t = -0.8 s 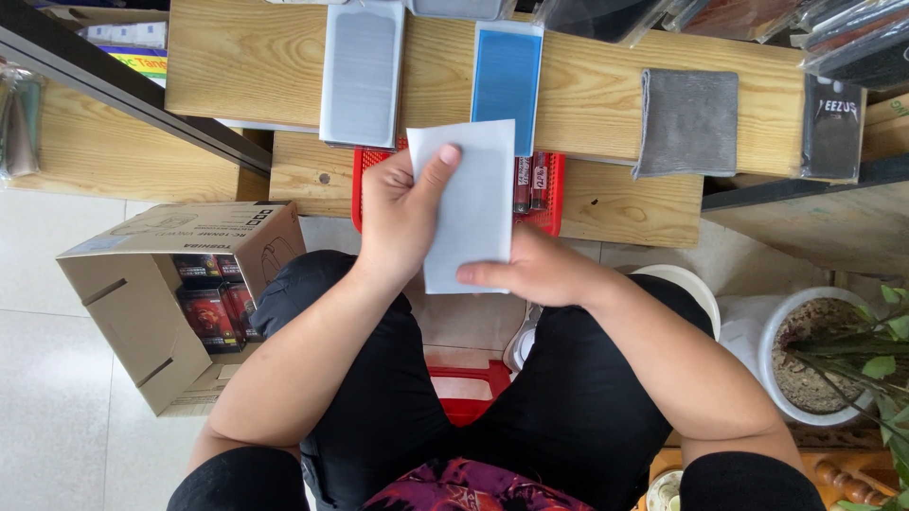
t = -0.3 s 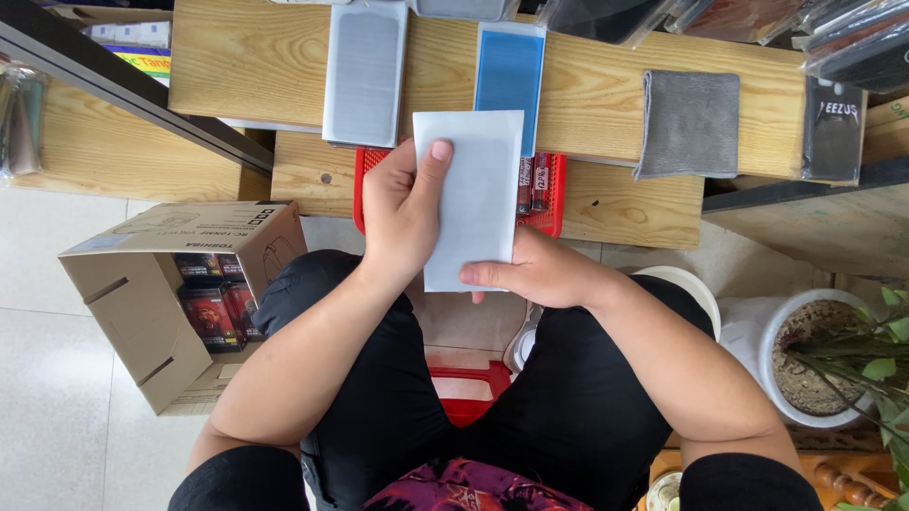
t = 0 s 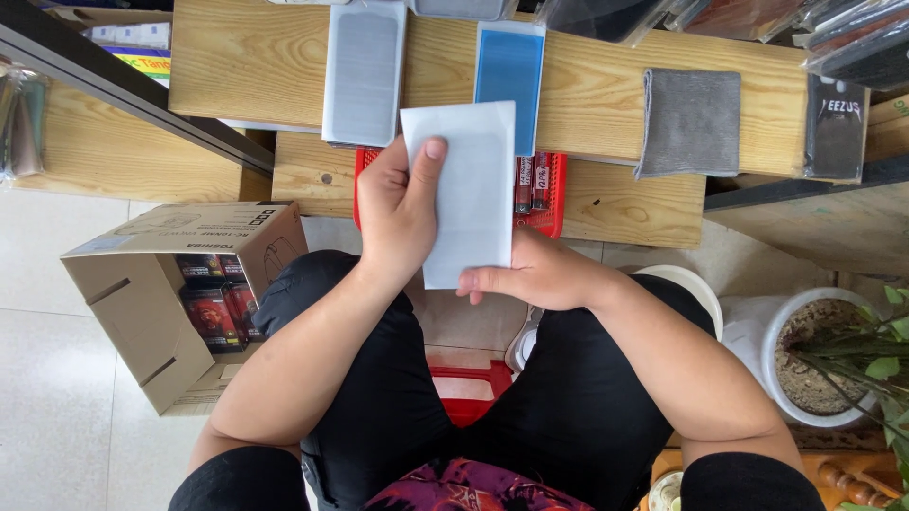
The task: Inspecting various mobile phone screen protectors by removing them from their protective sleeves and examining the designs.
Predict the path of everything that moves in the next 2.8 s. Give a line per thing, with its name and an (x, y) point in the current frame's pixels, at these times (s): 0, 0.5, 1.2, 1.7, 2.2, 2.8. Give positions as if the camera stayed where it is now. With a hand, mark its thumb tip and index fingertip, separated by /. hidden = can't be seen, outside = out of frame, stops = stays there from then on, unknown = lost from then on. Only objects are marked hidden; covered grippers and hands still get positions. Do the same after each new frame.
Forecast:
screen protector in white translucent sleeve: (464, 196) (495, 232) (487, 252) (484, 255) (484, 256) (462, 228)
left hand: (430, 143)/(440, 177) (497, 183)/(475, 211) (496, 184)/(487, 206) (471, 177)/(478, 213) (477, 180)/(487, 207) (432, 143)/(462, 152)
right hand: (455, 278)/(455, 294) (515, 188)/(503, 212) (506, 201)/(511, 220) (520, 185)/(519, 200) (519, 186)/(516, 200) (491, 210)/(497, 235)

